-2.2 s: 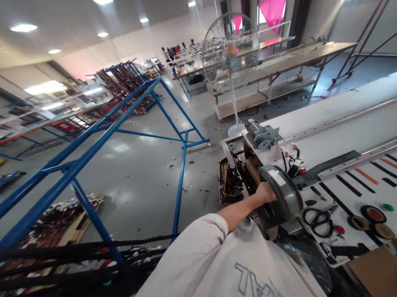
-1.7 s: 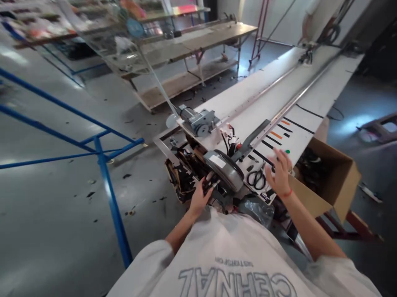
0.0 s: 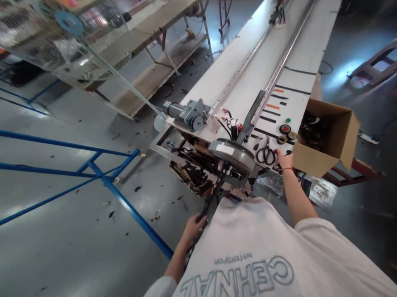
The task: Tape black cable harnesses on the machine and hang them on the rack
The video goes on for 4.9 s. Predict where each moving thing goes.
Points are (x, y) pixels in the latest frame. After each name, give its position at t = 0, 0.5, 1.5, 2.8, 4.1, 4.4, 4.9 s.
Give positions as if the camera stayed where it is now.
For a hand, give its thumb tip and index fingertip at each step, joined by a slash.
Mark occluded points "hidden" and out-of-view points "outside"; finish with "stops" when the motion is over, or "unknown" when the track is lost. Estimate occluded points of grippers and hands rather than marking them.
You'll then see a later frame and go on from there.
black cable harness: (212, 195) (222, 172) (222, 178) (221, 180) (222, 176) (221, 180) (219, 176)
left hand: (207, 216)/(205, 220) (224, 176)/(224, 183) (222, 179)/(222, 186) (221, 189)/(220, 197) (219, 182)/(221, 190) (221, 178)/(226, 184) (217, 179)/(221, 185)

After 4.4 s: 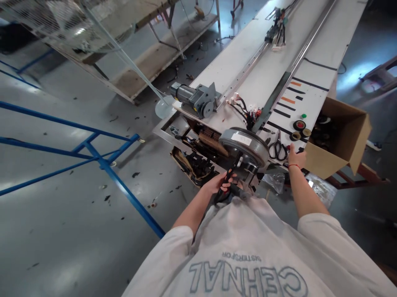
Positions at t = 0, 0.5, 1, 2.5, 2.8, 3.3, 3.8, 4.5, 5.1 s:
left hand: (229, 171)/(233, 178) (226, 172)/(228, 178) (224, 170)/(219, 174) (231, 171)/(233, 175) (232, 177)/(233, 181) (217, 190)/(218, 195) (228, 174)/(227, 180) (211, 198)/(210, 206) (228, 187)/(225, 195)

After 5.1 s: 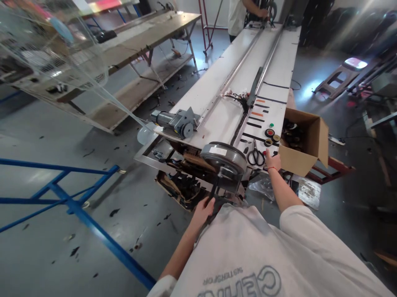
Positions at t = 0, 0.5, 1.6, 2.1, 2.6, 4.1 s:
black cable harness: (215, 186) (216, 181) (212, 177) (236, 140) (232, 133) (242, 125)
black-handled scissors: (256, 155) (256, 155) (256, 155) (256, 155) (251, 191) (254, 156)
left hand: (214, 198)/(213, 208) (205, 218)/(204, 220) (209, 171)/(211, 174) (223, 172)/(220, 173) (206, 166)/(203, 165) (225, 169)/(223, 175)

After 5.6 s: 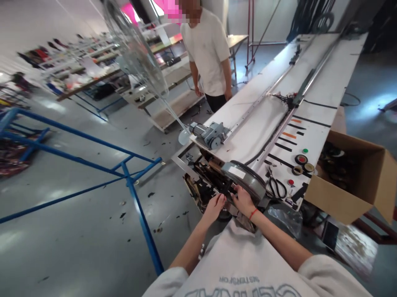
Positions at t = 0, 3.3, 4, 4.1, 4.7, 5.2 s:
left hand: (224, 196)/(225, 203) (231, 212)/(230, 215) (231, 230)/(225, 233) unknown
right hand: (232, 198)/(229, 194) (291, 177)/(311, 179) stops

